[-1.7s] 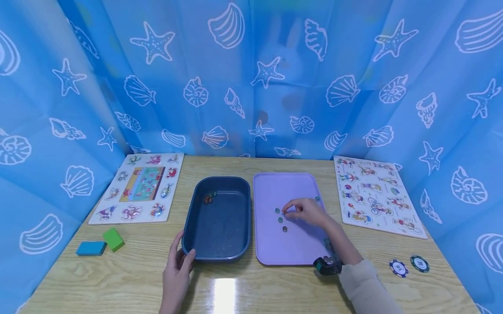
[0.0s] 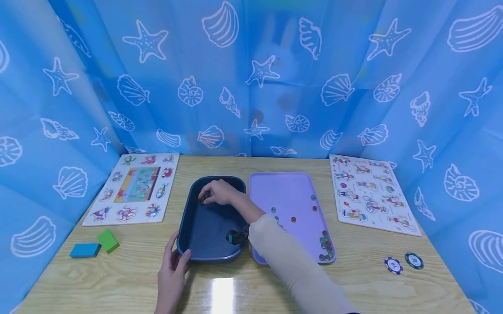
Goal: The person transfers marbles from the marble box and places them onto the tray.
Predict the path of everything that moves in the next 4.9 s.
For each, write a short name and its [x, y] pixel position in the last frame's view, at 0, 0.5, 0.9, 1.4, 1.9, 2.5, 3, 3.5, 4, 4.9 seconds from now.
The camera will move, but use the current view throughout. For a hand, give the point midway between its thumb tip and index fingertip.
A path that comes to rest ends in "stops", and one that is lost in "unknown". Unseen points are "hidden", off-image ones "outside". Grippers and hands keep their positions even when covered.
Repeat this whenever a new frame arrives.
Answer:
red glass marble: [202, 202] [202, 202] [209, 189] [257, 189] [266, 204] [288, 195] [308, 187] stops
red glass marble: [203, 200] [203, 200] [203, 200] [203, 200] [203, 200] [203, 200] [203, 200] [203, 200] [204, 201] [265, 204]
right hand: [208, 199] [207, 202] [215, 187] [260, 188] [268, 200] [249, 188] [210, 191] [211, 197] [211, 199] [268, 202]

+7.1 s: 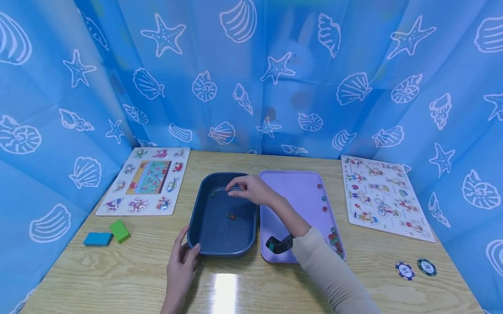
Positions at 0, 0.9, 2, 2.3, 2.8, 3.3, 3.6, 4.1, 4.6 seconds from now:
red glass marble: [233, 217] [233, 217] [226, 189] [272, 195] [291, 215] [297, 220] stops
right hand: [233, 190] [218, 198] [235, 189] [273, 193] [289, 212] [287, 205] [273, 195] [225, 190] [214, 203]

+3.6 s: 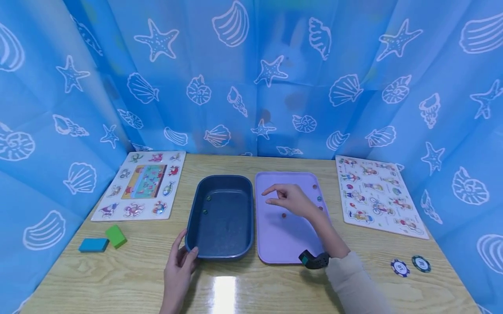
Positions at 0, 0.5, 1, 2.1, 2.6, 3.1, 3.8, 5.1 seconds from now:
green glass marble: [205, 211] [205, 211] [205, 211] [262, 197] [281, 215] [287, 219] [287, 219] hidden
green glass marble: [208, 198] [208, 198] [208, 198] [208, 198] [208, 198] [208, 198] [208, 198] [250, 193]
right hand: [268, 196] [221, 192] [210, 206] [264, 196] [283, 213] [274, 199] [217, 201] [252, 192]

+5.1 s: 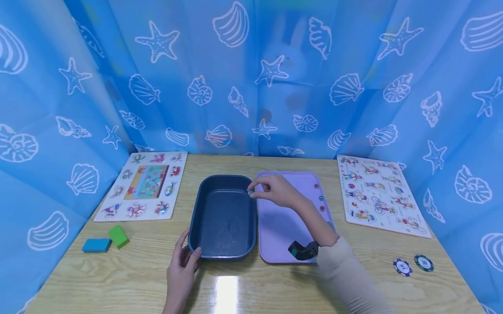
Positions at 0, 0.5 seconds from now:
green glass marble: [251, 193] [281, 211]
right hand: [253, 192] [283, 209]

